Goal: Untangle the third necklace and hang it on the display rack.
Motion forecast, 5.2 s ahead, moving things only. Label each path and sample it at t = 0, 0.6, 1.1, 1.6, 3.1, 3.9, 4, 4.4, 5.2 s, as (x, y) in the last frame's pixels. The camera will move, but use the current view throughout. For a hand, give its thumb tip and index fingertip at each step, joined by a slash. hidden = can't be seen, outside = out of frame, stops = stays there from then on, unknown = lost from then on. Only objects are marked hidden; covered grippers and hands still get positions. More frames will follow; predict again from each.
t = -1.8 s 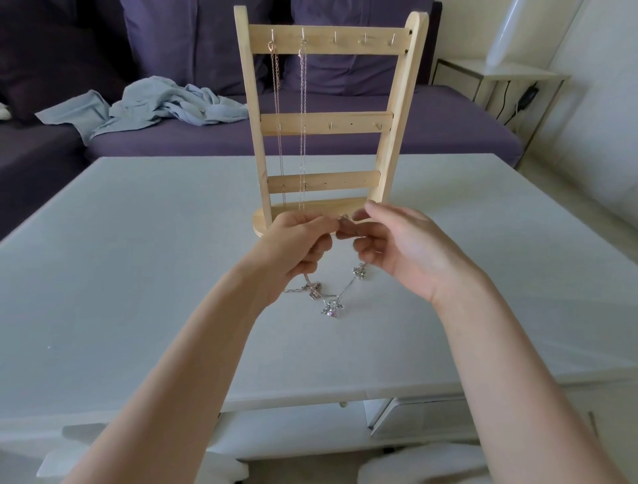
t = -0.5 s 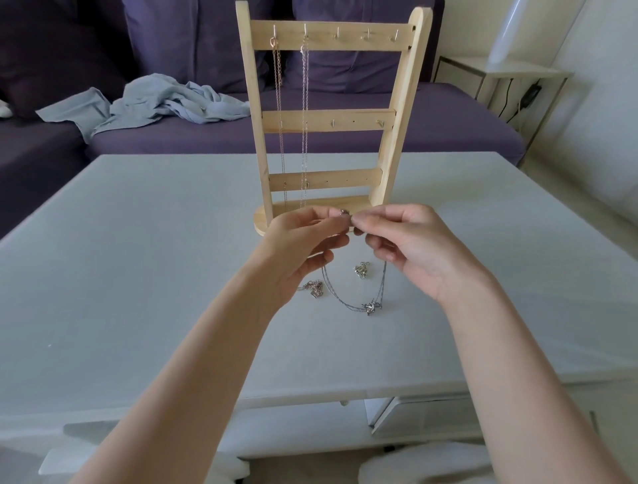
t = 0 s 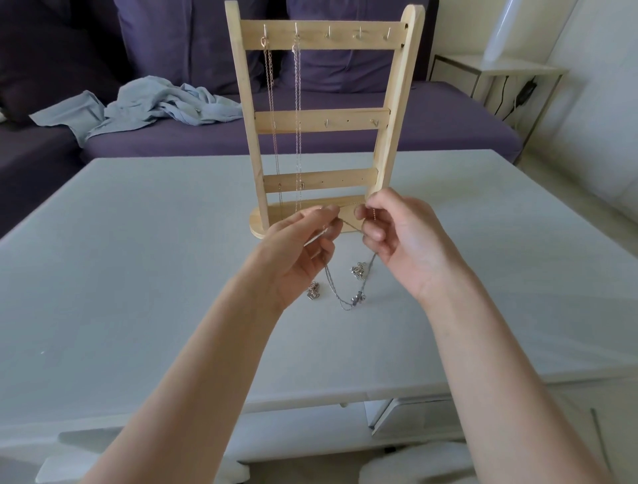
silver chain necklace with pendant: (349, 274) (341, 286) (340, 276) (334, 261) (347, 248) (354, 243) (349, 242) (354, 224) (380, 235)
left hand: (340, 209)/(335, 212) (328, 204)/(323, 237) (330, 214)/(332, 218) (338, 210)/(336, 215) (309, 183)/(319, 179) (359, 193)/(361, 184) (363, 197)/(364, 188) (358, 213)/(356, 209) (330, 253)/(335, 261)
right hand: (364, 204)/(365, 209) (334, 233)/(334, 239) (343, 219)/(351, 234) (343, 211)/(329, 224) (356, 252)/(352, 245) (358, 176)/(359, 177) (359, 174)/(358, 176) (374, 149)/(373, 154) (436, 173)/(436, 178)

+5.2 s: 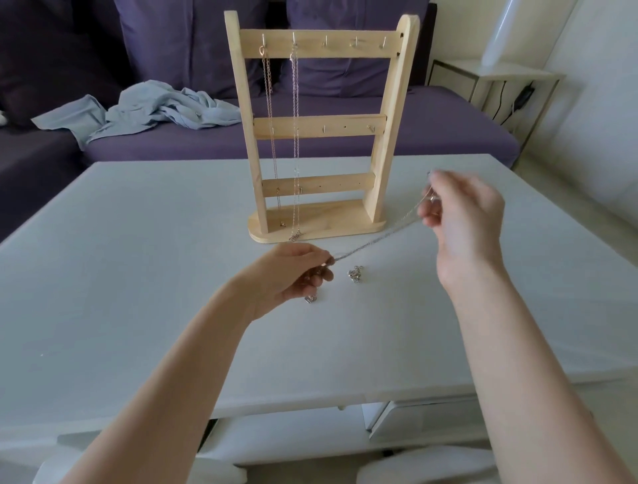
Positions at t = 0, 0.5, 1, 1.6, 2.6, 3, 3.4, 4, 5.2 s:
silver chain necklace with pendant: (377, 239) (335, 277) (338, 278) (340, 273) (340, 269) (334, 264) (339, 249) (312, 220) (341, 291)
left hand: (327, 257)/(332, 265) (309, 241)/(306, 241) (322, 223)/(331, 235) (333, 231)/(330, 233) (328, 237)/(332, 233) (328, 220)/(333, 217) (299, 182)/(309, 182) (245, 170)/(254, 168) (342, 214)/(354, 254)
right hand: (432, 179)/(431, 184) (397, 266)/(388, 268) (336, 256)/(337, 256) (333, 250)/(338, 243) (358, 230)/(354, 231) (329, 235)/(326, 222) (332, 240)/(335, 237) (359, 237)/(361, 237) (333, 254)/(337, 248)

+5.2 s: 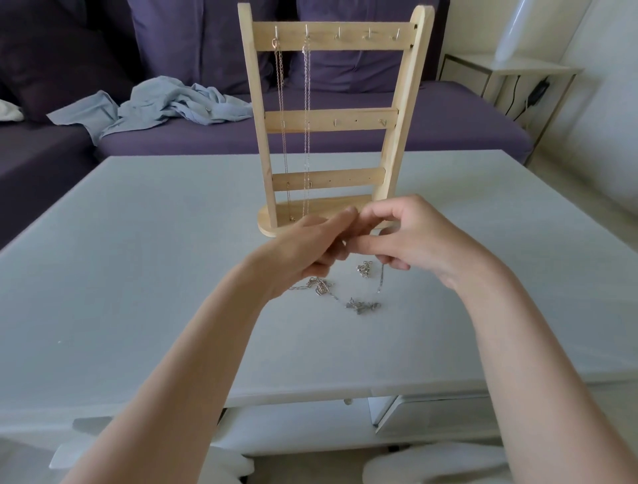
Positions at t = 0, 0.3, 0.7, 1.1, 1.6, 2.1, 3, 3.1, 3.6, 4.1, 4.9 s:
silver chain necklace with pendant: (351, 284) (341, 287) (344, 289) (339, 272) (333, 269) (355, 274) (346, 278) (346, 280) (346, 270) (339, 260) (339, 263)
left hand: (353, 208)/(364, 248) (350, 228)/(355, 250) (349, 240)/(357, 256) (353, 216)/(361, 225) (353, 221)/(358, 234) (355, 215)/(354, 210) (356, 248)/(352, 236) (355, 250)/(357, 242) (352, 230)/(356, 238) (346, 231)/(347, 231) (356, 231)/(348, 239)
right hand: (343, 247)/(347, 241) (373, 234)/(364, 248) (361, 232)/(362, 243) (372, 206)/(357, 220) (362, 235)/(361, 234) (365, 218)/(362, 224) (352, 233)/(355, 242) (346, 236)/(354, 247) (354, 225)/(362, 225) (378, 207)/(382, 194) (367, 217)/(366, 208)

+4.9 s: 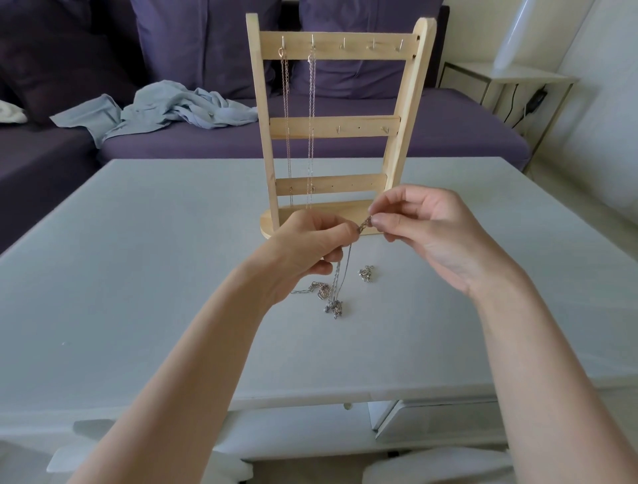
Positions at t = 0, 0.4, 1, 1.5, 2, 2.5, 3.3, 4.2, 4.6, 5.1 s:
left hand: (359, 236)/(352, 244) (370, 247)/(366, 249) (369, 245)/(365, 245) (369, 231)/(373, 240) (355, 233)/(357, 238) (360, 225)/(355, 217) (352, 230)/(350, 231) (358, 229)/(347, 216) (345, 212)/(341, 202) (343, 201)/(345, 194)
right hand: (371, 222)/(369, 214) (378, 224)/(371, 219) (374, 215)/(368, 212) (365, 218)/(359, 217) (358, 228)/(359, 208) (359, 223)/(358, 199) (357, 222)/(357, 223) (363, 224)/(360, 223) (362, 216)/(357, 219) (364, 198)/(362, 200)

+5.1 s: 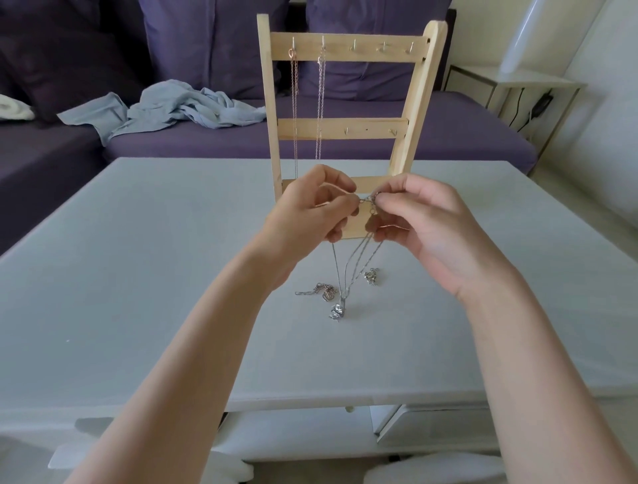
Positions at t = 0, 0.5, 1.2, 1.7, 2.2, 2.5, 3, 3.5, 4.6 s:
silver chain necklace with pendant: (353, 257) (361, 258) (352, 266) (377, 215) (393, 240) (374, 257) (384, 253) (386, 266) (377, 260)
left hand: (351, 203)/(354, 196) (387, 220)/(383, 226) (360, 207)/(354, 218) (353, 230)/(357, 247) (345, 261)/(356, 250) (352, 241)/(359, 229) (357, 235)/(359, 225) (369, 258)/(374, 239) (371, 245)/(374, 250)
right hand: (372, 200)/(370, 202) (373, 191)/(372, 194) (378, 182)/(382, 205) (424, 142)/(393, 116) (468, 150)/(486, 109) (385, 221)/(379, 167) (365, 243)/(365, 242) (383, 224)/(386, 229) (370, 233)/(377, 245)

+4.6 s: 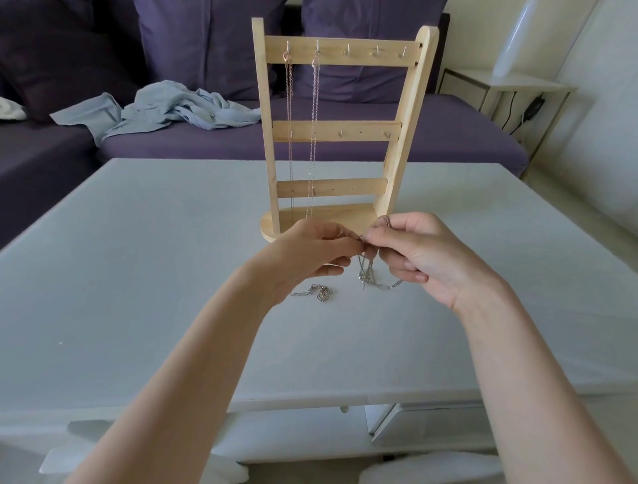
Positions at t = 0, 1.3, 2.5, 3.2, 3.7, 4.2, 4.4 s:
silver chain necklace with pendant: (371, 261) (347, 235) (354, 238) (328, 236) (311, 238) (340, 210) (377, 244)
left hand: (364, 246)/(367, 251) (332, 214)/(344, 151) (357, 239)/(362, 183) (299, 208)/(300, 146) (287, 186)/(260, 141) (301, 192)/(299, 165) (346, 240)/(360, 242)
right hand: (363, 235)/(371, 246) (377, 231)/(378, 222) (408, 211)/(409, 217) (375, 214)/(362, 222) (351, 284)/(345, 272) (403, 203)/(404, 184) (416, 192)/(415, 175)

